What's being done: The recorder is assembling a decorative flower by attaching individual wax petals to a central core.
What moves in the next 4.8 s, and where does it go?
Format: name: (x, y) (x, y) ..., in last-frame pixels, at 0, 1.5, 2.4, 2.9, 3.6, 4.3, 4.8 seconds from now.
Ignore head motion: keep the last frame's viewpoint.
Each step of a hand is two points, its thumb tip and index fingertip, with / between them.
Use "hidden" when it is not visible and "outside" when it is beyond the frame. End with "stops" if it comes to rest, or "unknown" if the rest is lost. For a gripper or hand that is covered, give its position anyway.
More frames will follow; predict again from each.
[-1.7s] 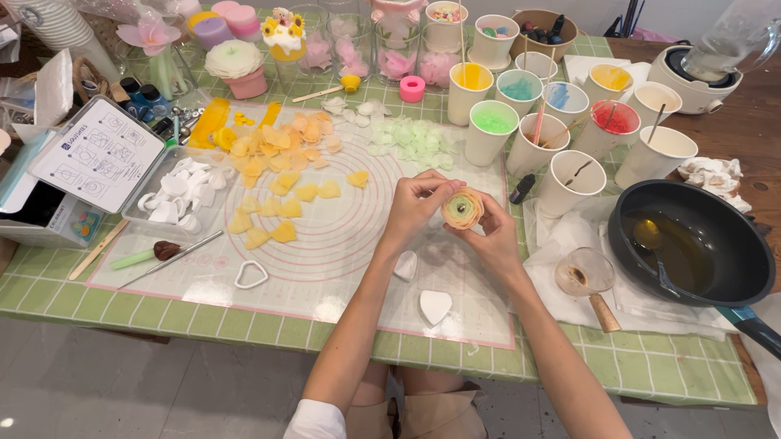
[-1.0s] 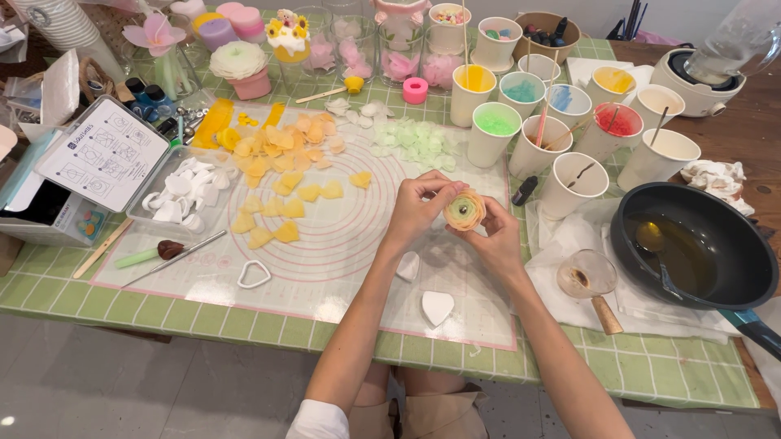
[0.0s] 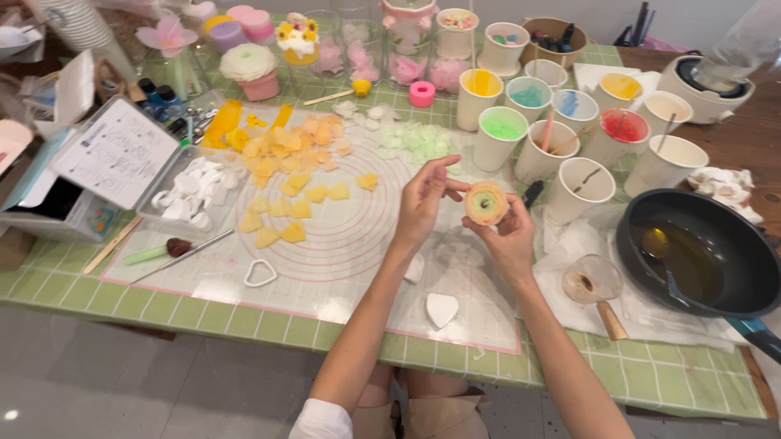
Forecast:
peach wax petal: hidden (319, 136) (670, 209) hidden hidden (494, 167) (502, 181)
left hand: (441, 169)/(459, 157) (320, 136)/(314, 133) (662, 205)/(665, 198) (651, 228)/(654, 231) (658, 218)/(664, 223) (492, 163)/(490, 161) (496, 178)/(496, 173)
right hand: (469, 221)/(488, 200) (466, 222)/(481, 198) (473, 210)/(480, 189) (471, 211)/(474, 191) (470, 215)/(482, 191) (477, 220)/(509, 186) (478, 218)/(504, 183)

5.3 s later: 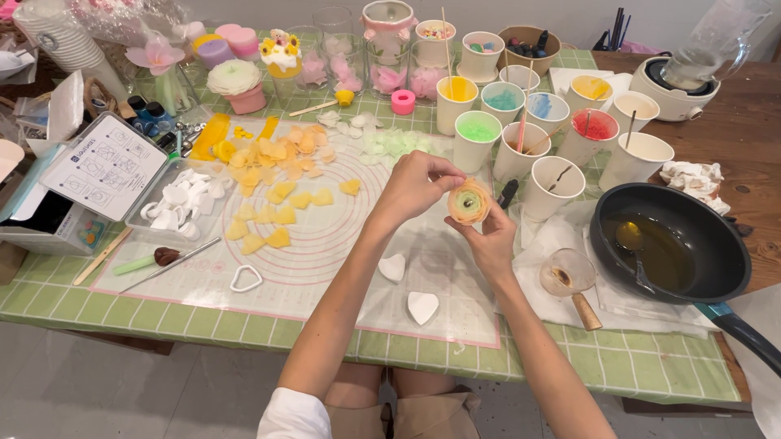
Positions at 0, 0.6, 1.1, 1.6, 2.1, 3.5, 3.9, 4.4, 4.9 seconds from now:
left hand: (456, 182)/(462, 173) (452, 185)/(457, 180) (454, 189)/(449, 185) (450, 166)/(449, 172) (442, 188)/(447, 182) (468, 239)/(460, 170) (460, 233)/(457, 178) (465, 237)/(460, 186) (463, 234)/(459, 185)
right hand: (450, 221)/(463, 188) (445, 224)/(460, 189) (441, 229)/(454, 194) (442, 226)/(455, 194) (440, 231)/(449, 195) (457, 226)/(467, 193) (451, 232)/(462, 197) (455, 228)/(466, 205) (453, 227)/(467, 199)

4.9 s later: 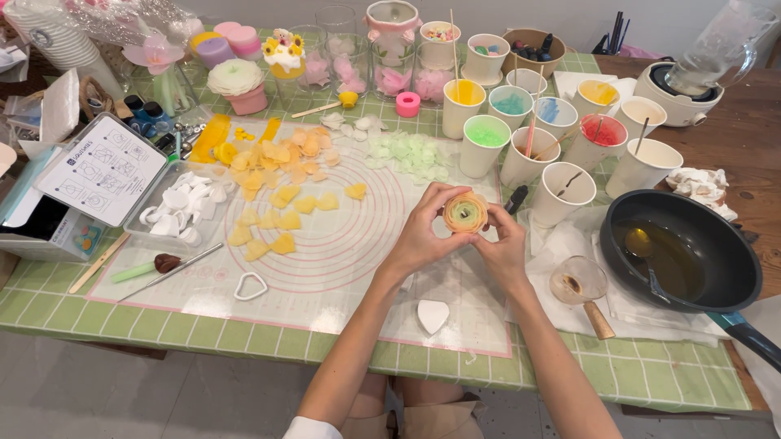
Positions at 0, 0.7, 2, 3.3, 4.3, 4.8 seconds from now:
peach wax flower with green center: (465, 213) (464, 209) (469, 221) (473, 217) (487, 206) (489, 207)
left hand: (474, 240)/(471, 190) (478, 235)/(468, 186) (462, 197)/(468, 192) (462, 194)/(472, 190) (498, 241)/(494, 163) (496, 238)/(495, 165)
right hand: (461, 232)/(476, 203) (457, 235)/(474, 201) (448, 233)/(462, 203) (451, 231)/(464, 203) (474, 220)/(487, 185) (475, 218)/(494, 179)

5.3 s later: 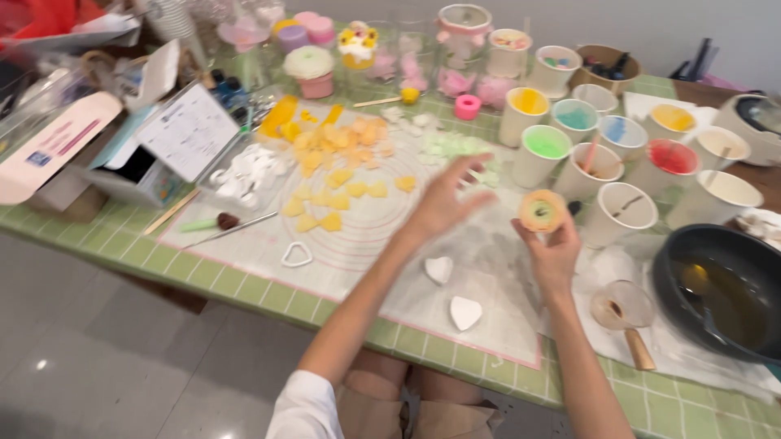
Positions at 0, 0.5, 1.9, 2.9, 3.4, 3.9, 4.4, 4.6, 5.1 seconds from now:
peach wax flower with green center: (541, 212) (535, 217) (523, 211) (540, 213) (536, 218) stops
peach wax petal: hidden hidden hidden (583, 140) (532, 187) (536, 198) stops
left hand: (490, 200)/(487, 156) (325, 160)/(316, 156) (686, 261)/(690, 270) (577, 131)/(575, 129) (531, 181)/(530, 179) (534, 194)/(535, 189) (529, 194)/(531, 193) (529, 195)/(531, 193) (534, 199)/(533, 197)
right hand: (519, 225)/(538, 201) (505, 227)/(528, 202) (500, 227)/(516, 208) (510, 227)/(535, 205) (507, 230)/(541, 194) (507, 231)/(534, 198) (502, 233)/(529, 202) (503, 231)/(527, 204) (501, 231)/(522, 209)

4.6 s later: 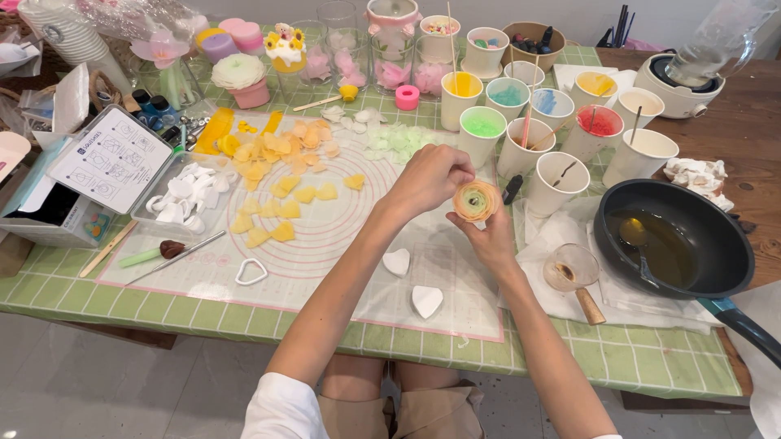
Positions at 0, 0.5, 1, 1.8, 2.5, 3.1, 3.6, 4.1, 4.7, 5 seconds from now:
left hand: (465, 177)/(468, 176) (470, 181)/(470, 179) (466, 180)/(467, 179) (468, 203)/(473, 174) (463, 230)/(472, 178) (466, 232)/(480, 182) (463, 190)/(470, 156) (456, 180)/(468, 157) (466, 190)/(471, 172) (468, 189)/(470, 173)
right hand: (449, 216)/(468, 187) (447, 217)/(464, 192) (446, 220)/(464, 185) (451, 213)/(473, 188) (452, 220)/(469, 186) (457, 218)/(476, 181) (462, 210)/(475, 178) (459, 214)/(475, 184) (458, 214)/(482, 174) (456, 216)/(469, 188)

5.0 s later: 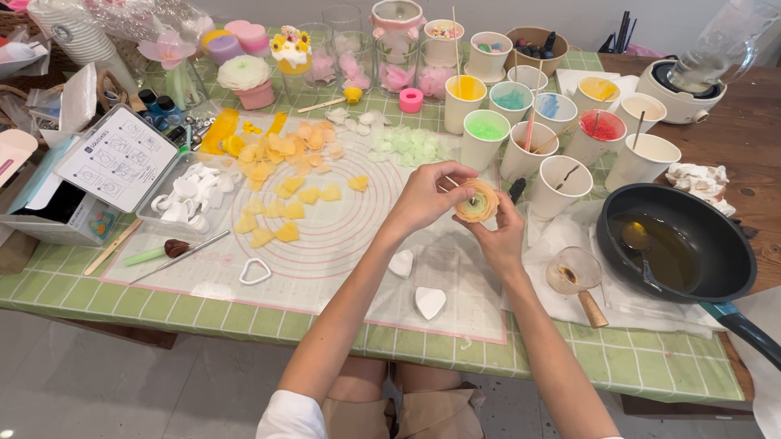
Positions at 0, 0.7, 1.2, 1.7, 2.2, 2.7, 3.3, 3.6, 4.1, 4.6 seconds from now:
peach wax flower with green center: (476, 200) (478, 199) (478, 198) (477, 200) (475, 201) (479, 197) (480, 203) (460, 200) (456, 204) (455, 205)
left hand: (472, 192)/(473, 176) (473, 190)/(474, 177) (470, 191)/(474, 172) (471, 170)/(482, 166) (477, 174)/(487, 175) (466, 162)/(477, 159) (338, 136)/(347, 132) (259, 157)/(266, 155) (244, 172)/(249, 165) (258, 160)/(260, 153)
right hand: (459, 219)/(473, 190) (462, 216)/(475, 191) (463, 216)/(474, 190) (460, 217)/(472, 195) (459, 218)/(472, 194) (471, 214)/(477, 189) (459, 217)/(480, 192) (449, 225)/(448, 197) stops

